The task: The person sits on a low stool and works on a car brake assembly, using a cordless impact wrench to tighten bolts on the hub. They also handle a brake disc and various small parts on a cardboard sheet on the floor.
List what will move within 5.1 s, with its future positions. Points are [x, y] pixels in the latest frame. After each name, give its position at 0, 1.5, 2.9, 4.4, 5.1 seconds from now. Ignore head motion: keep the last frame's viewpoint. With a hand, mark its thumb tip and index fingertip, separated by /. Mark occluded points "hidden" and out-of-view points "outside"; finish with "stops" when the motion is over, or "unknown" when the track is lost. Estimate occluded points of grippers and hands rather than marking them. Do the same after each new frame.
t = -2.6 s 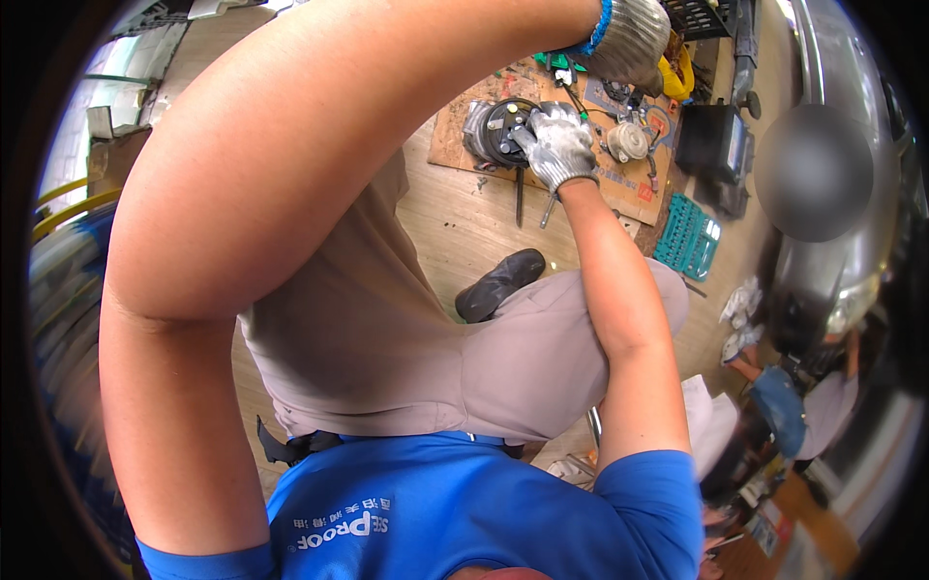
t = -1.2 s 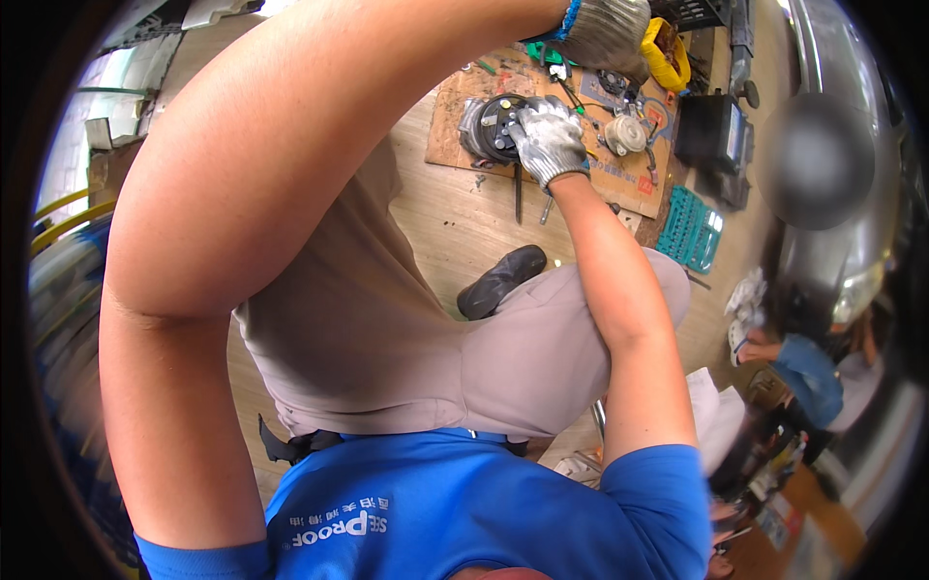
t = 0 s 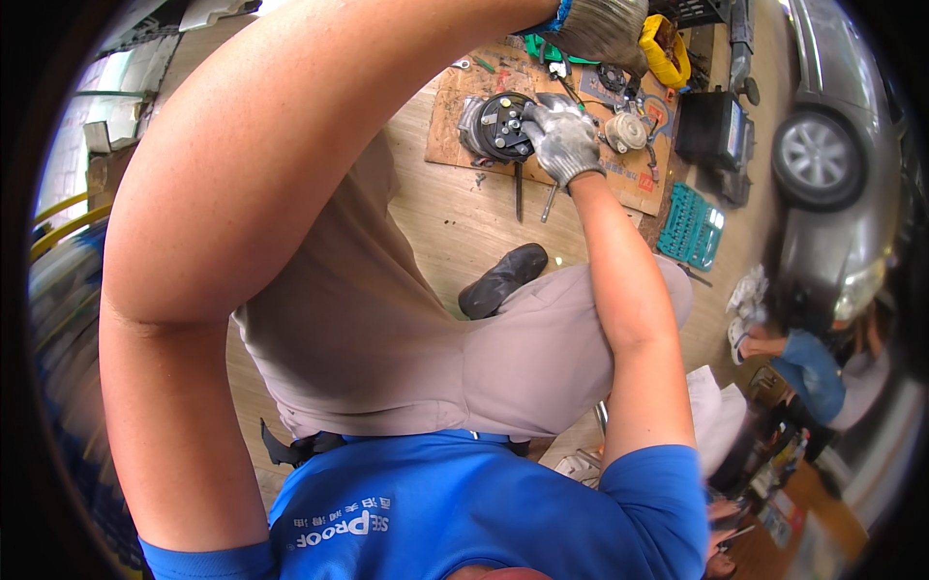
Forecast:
left hand: [626, 66]/[582, 29] [635, 69]/[596, 41] [628, 67]/[600, 54] [625, 70]/[605, 56] [628, 75]/[607, 63]

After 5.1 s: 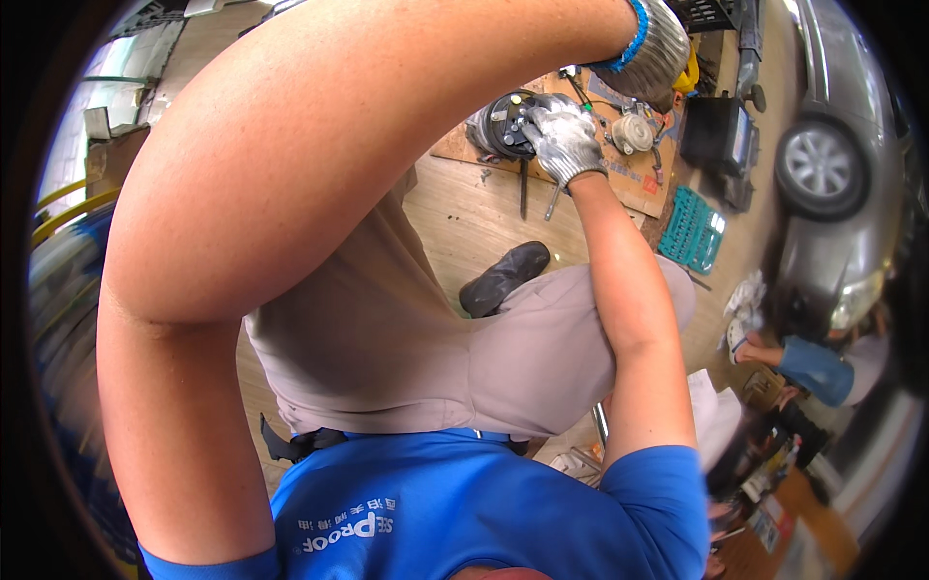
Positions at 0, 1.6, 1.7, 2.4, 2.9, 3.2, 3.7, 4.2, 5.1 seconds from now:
orange and black cordless impact wrench: hidden hidden hidden [394, 24] [317, 25] [333, 22] [345, 20] [431, 59] [508, 160]
left hand: [644, 82]/[623, 68] [660, 92]/[628, 65] [654, 95]/[620, 64] outside outside [295, 47]/outside [323, 38]/outside [411, 59]/outside [563, 159]/[583, 78]
right hand: [525, 124]/[533, 112] [520, 120]/[536, 116] [518, 118]/[535, 113] [682, 142]/[691, 134] [659, 114]/[664, 102] [610, 95]/[616, 82] [510, 111]/[513, 100] [433, 104]/[458, 56] [512, 135]/[511, 117]

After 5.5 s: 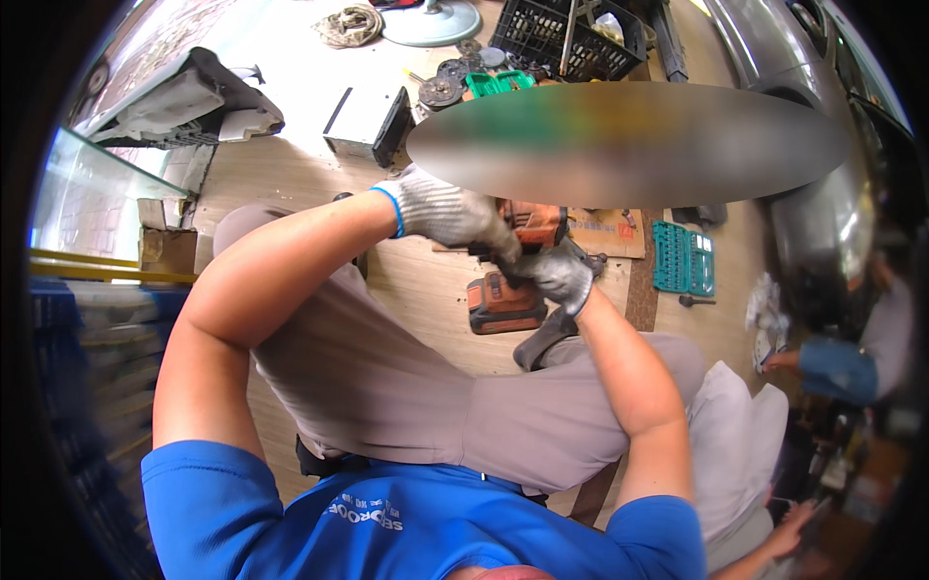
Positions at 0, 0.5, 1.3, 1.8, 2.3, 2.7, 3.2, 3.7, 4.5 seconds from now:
orange and black cordless impact wrench: [515, 258] [503, 291] [566, 230] [558, 226] [559, 224] [535, 238] [546, 234] stops
left hand: [513, 265]/[517, 194] [485, 288]/[527, 223] [501, 232]/[483, 182] [505, 229]/[488, 180] [503, 229]/[490, 182] [508, 226]/[492, 182] [509, 226]/[493, 182] [503, 223]/[495, 186] [510, 229]/[487, 186]
right hand: [502, 264]/[496, 233] [488, 301]/[475, 283] [551, 242]/[548, 236] [546, 233]/[543, 230] [537, 234]/[537, 233] [507, 226]/[511, 235] [522, 233]/[523, 236] [524, 241]/[527, 243] [526, 238]/[531, 243]

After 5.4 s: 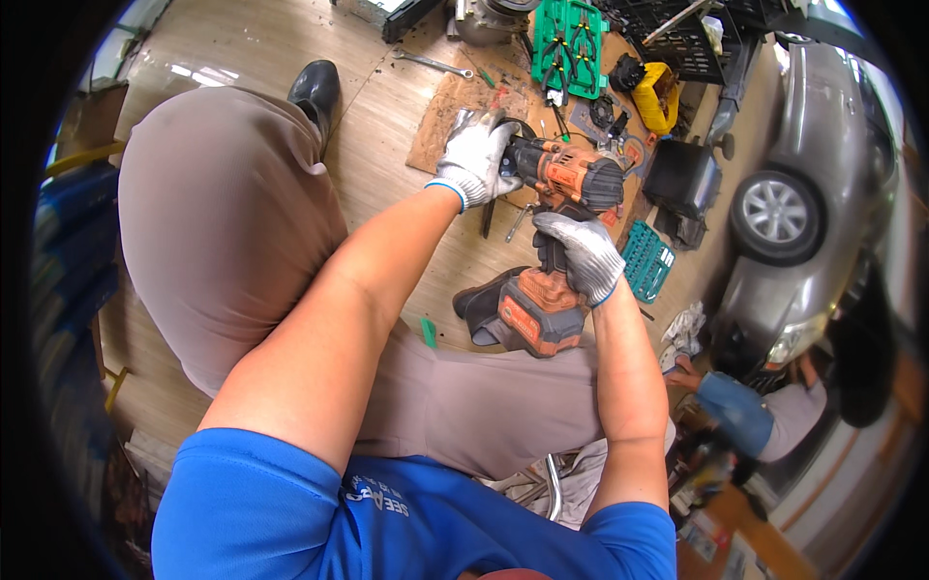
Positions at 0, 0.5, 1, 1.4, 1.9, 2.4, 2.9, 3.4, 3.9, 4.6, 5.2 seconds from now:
orange and black cordless impact wrench: [560, 217] [567, 211] [569, 216] [569, 212] [569, 215] [634, 202] [488, 99] [355, 22] [328, 46] [378, 85] [378, 85]
left hand: [520, 177]/[513, 125] [519, 180]/[512, 127] [520, 180]/[514, 131] [519, 179]/[514, 130] [515, 176]/[518, 120] [600, 126]/[640, 101] outside/[574, 8] outside outside outside [601, 214]/[601, 171]
right hand: [541, 218]/[540, 226] [544, 219]/[543, 215] [542, 222]/[543, 214] [544, 220]/[544, 214] [561, 227]/[559, 227] [640, 255]/[640, 239] [465, 152]/[471, 103] [599, 140]/[634, 110] [657, 199]/[684, 174] [722, 235]/[723, 206] [658, 288]/[652, 283]

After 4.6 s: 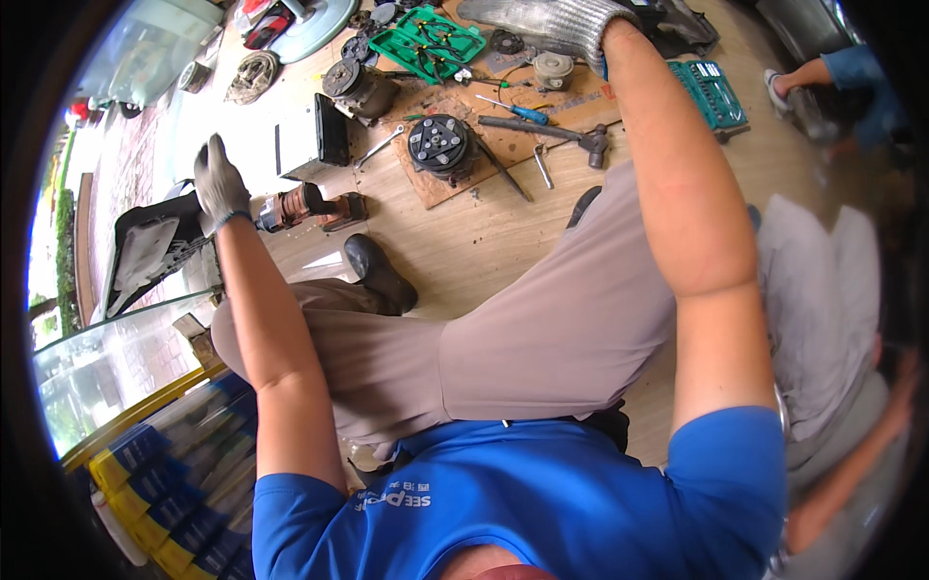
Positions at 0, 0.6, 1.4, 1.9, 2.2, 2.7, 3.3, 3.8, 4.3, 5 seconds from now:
left hand: [225, 145]/[217, 138] [451, 108]/[436, 89] [439, 102]/[410, 105] [428, 95]/[424, 101] [444, 95]/[422, 97] [427, 99]/[410, 98] [429, 93]/[402, 99] [436, 87]/[411, 90] [437, 65]/[412, 72] [432, 64]/[407, 71]
right hand: [465, 8]/outside [576, 84]/[598, 88] [503, 135]/[524, 133] [499, 125]/[520, 120] [499, 123]/[516, 119] [476, 133]/[491, 129] [481, 168]/[497, 169] [485, 182]/[505, 182] [487, 203]/[506, 200] [486, 199]/[498, 190]

